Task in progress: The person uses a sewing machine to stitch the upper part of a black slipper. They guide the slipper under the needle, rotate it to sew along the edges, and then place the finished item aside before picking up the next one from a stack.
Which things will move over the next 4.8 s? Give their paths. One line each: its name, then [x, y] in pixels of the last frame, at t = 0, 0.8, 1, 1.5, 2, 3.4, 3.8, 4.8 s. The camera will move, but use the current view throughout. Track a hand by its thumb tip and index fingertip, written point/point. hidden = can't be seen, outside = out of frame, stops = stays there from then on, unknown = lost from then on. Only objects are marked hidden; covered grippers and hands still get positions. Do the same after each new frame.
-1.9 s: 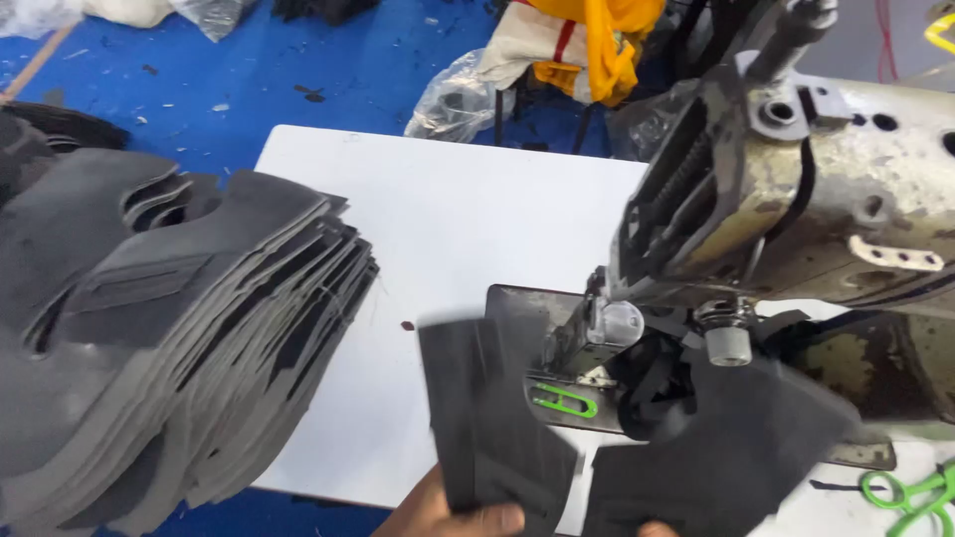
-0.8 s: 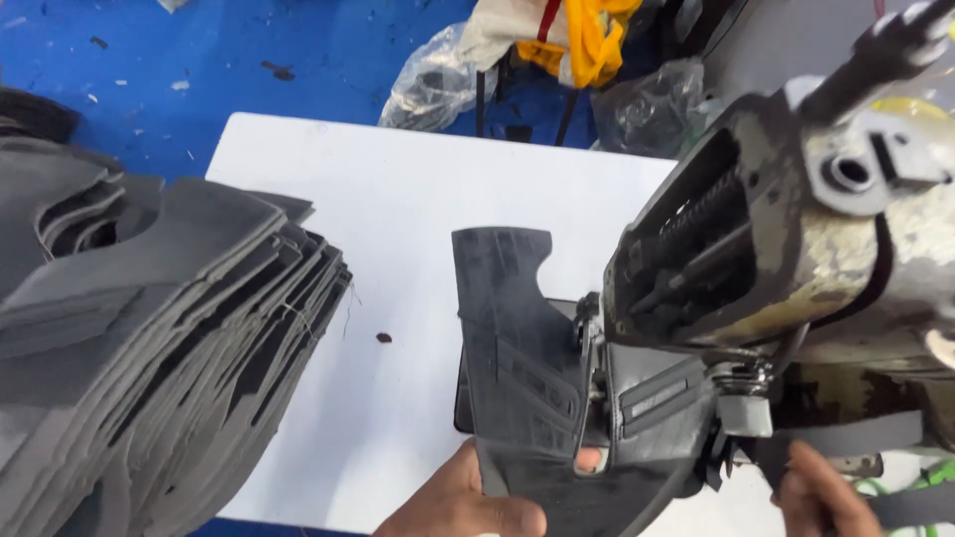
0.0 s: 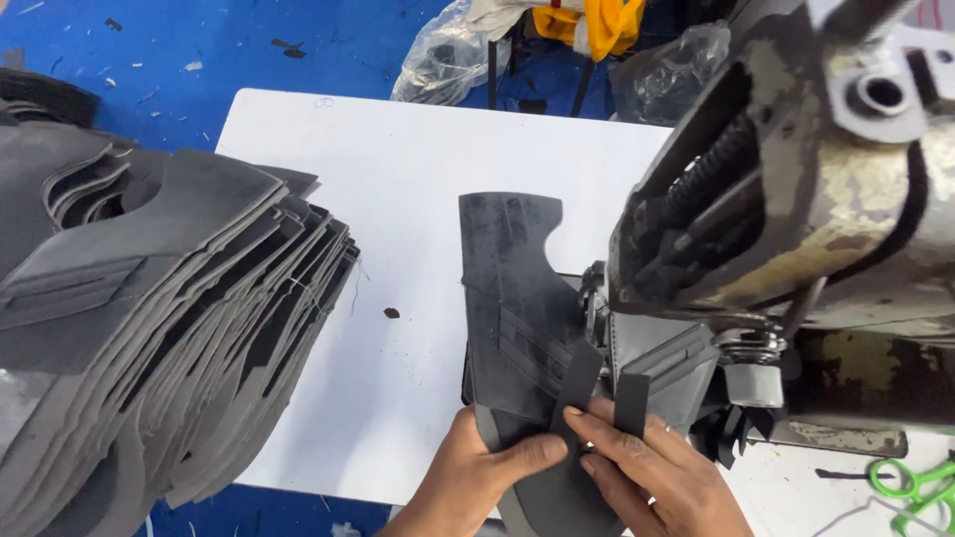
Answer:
black slipper upper: [549, 395] [565, 388] [560, 385] [561, 382] [556, 375] [569, 335] [560, 350] [555, 334]
black U-shaped trim strip: [589, 425] [598, 419] [594, 412] [593, 408] [596, 395] [589, 353] [595, 370] [580, 351]
left hand: [555, 439]/[550, 404] [572, 441]/[558, 409] [570, 441]/[555, 406] [564, 429]/[562, 406] [574, 427]/[572, 398] [583, 389]/[585, 357] [577, 399]/[577, 365] [576, 387]/[572, 353]
right hand: [588, 463]/[576, 414] [628, 466]/[657, 453] [626, 463]/[654, 446] [631, 453]/[654, 438] [627, 447]/[647, 432] [595, 347]/[599, 317] [630, 319]/[630, 305] [624, 372]/[585, 336]

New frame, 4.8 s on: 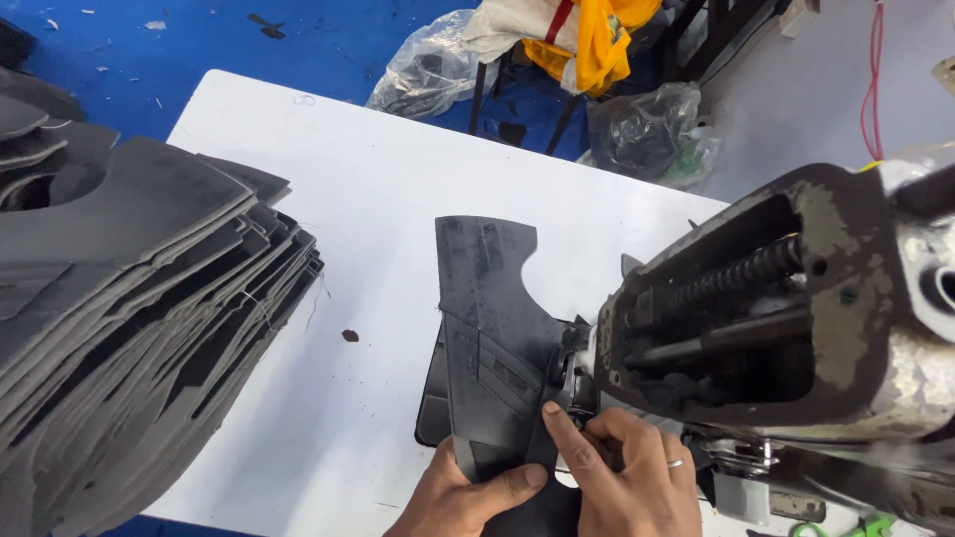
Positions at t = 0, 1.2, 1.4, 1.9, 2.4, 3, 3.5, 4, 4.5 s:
black slipper upper: [522, 403] [540, 391] [536, 388] [550, 370] [548, 383] [541, 388] [548, 400] [531, 397] [545, 398]
black U-shaped trim strip: [546, 425] [558, 390] [556, 383] [570, 361] [577, 363] [565, 387] [567, 399] [546, 392] [556, 386]
left hand: [539, 467]/[536, 421] [548, 425]/[531, 371] [543, 416]/[521, 351] [555, 380]/[545, 310] [561, 350]/[613, 323] [558, 353]/[581, 308] [555, 326]/[559, 300] [535, 445]/[531, 410] [541, 418]/[536, 398]
right hand: [588, 453]/[554, 412] [587, 449]/[594, 418] [584, 443]/[589, 410] [580, 413]/[588, 389] [576, 409]/[589, 395] [565, 421]/[624, 351] [587, 457]/[603, 398] [569, 441]/[566, 404] [577, 434]/[575, 394]

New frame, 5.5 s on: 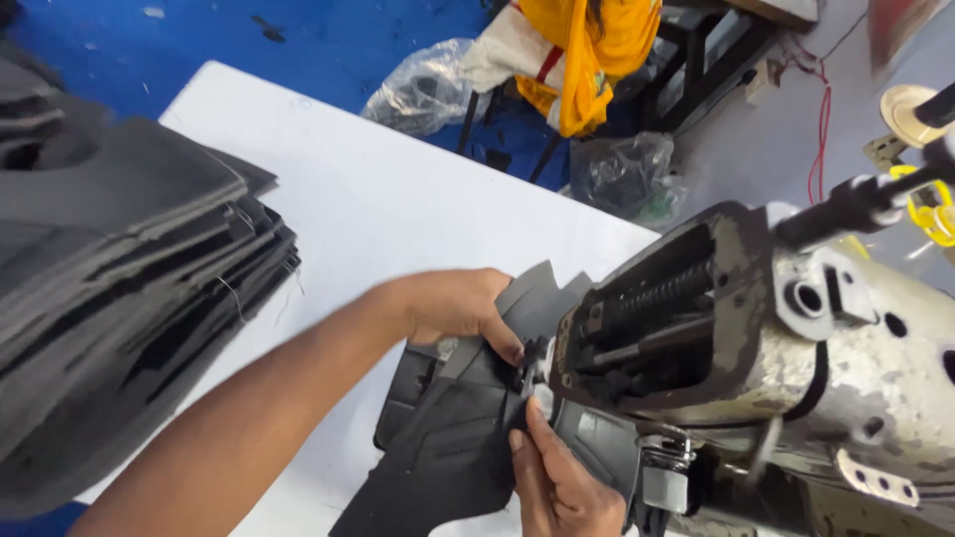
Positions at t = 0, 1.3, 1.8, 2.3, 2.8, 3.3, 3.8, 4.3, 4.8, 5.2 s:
black slipper upper: [500, 410] [487, 411] [483, 420] [495, 398] [516, 366] [503, 347] [506, 334] [481, 450] [511, 450] [517, 451]
black U-shaped trim strip: [519, 391] [510, 401] [514, 401] [517, 385] [543, 332] [492, 317] [501, 308] [479, 386] [493, 441] [509, 448]
left hand: [522, 361]/[528, 339] [504, 384]/[504, 318] [496, 412]/[508, 328] [505, 379]/[512, 312] [522, 343]/[523, 293] [498, 356]/[477, 324] [498, 345]/[483, 312] [502, 383]/[526, 344] [525, 405]/[512, 399] [526, 406]/[513, 403]
right hand: [520, 441]/[534, 402] [514, 443]/[529, 413] [510, 453]/[528, 423] [512, 434]/[531, 405] [526, 415]/[543, 392] [541, 456]/[545, 408] [530, 451]/[540, 405] [658, 466]/[675, 457] [509, 487]/[570, 415] [526, 488]/[577, 413]

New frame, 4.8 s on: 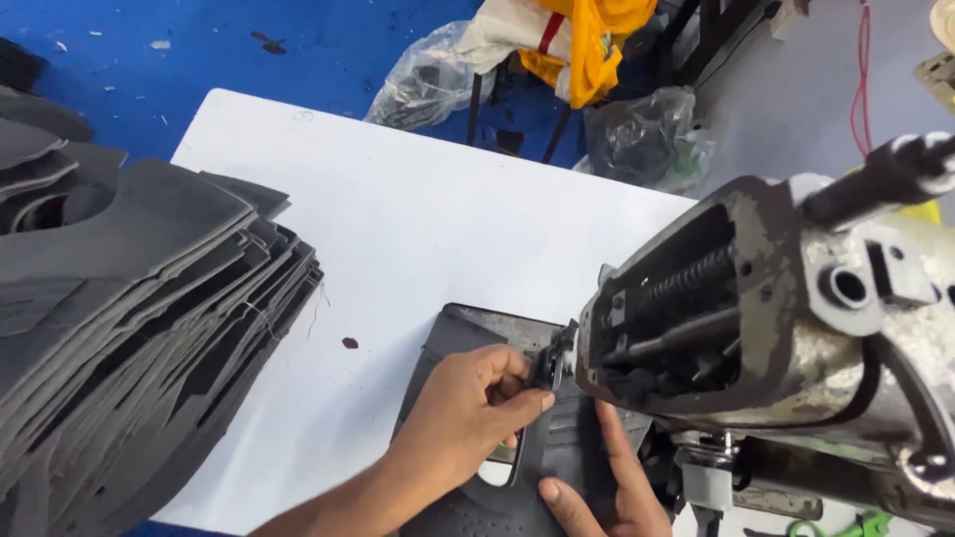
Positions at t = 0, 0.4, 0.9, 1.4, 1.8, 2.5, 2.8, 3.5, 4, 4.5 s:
black slipper upper: [545, 447] [551, 448] [546, 459] [528, 432] [528, 409] [520, 388] [512, 392] [507, 365] [499, 373] [497, 386]
black U-shaped trim strip: [525, 440] [542, 445] [542, 436] [533, 409] [535, 380] [536, 340] [519, 333] [506, 348] [513, 348] [526, 348]
left hand: [551, 402]/[538, 396] [552, 403]/[539, 400] [563, 414]/[543, 389] [509, 453]/[487, 455] [506, 424]/[503, 417] [511, 386]/[515, 380] [520, 398]/[513, 387] [546, 406]/[524, 387] [535, 419]/[522, 403] [535, 403]/[507, 395]
right hand: [548, 484]/[603, 404] [566, 484]/[610, 402] [537, 515]/[602, 413] [523, 495]/[601, 414] [530, 464]/[599, 391] [556, 402]/[592, 352] [578, 390]/[593, 376] [624, 442]/[640, 416] [553, 458]/[584, 410] [573, 420]/[596, 376]

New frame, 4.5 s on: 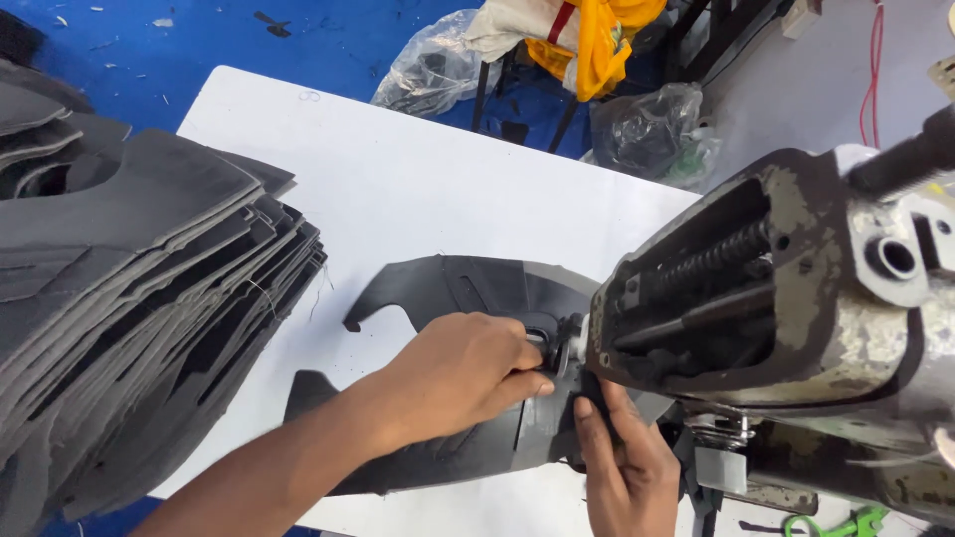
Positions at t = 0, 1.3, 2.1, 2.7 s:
black slipper upper: [507, 373] [542, 375] [543, 324] [541, 292]
black U-shaped trim strip: [537, 336] [542, 367] [550, 312] [556, 284]
left hand: [548, 390]/[518, 383] [533, 438]/[537, 386] [543, 371]/[551, 319] [552, 330]/[560, 285]
right hand: [581, 411]/[606, 367] [599, 494]/[618, 443] [630, 415]/[639, 392] [652, 397]/[671, 373]

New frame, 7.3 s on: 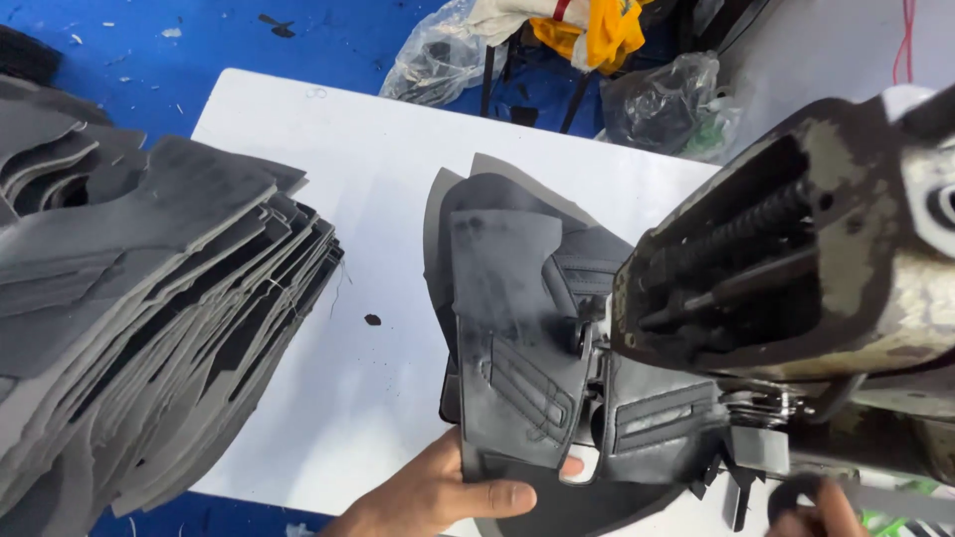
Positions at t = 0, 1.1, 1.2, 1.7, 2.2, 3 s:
black slipper upper: [560, 410] [538, 427] [540, 424] stops
left hand: [531, 484]/[554, 430] [544, 495]/[549, 450] [547, 495]/[550, 456] [549, 498]/[547, 456] [549, 486]/[545, 448] [552, 472]/[547, 440]

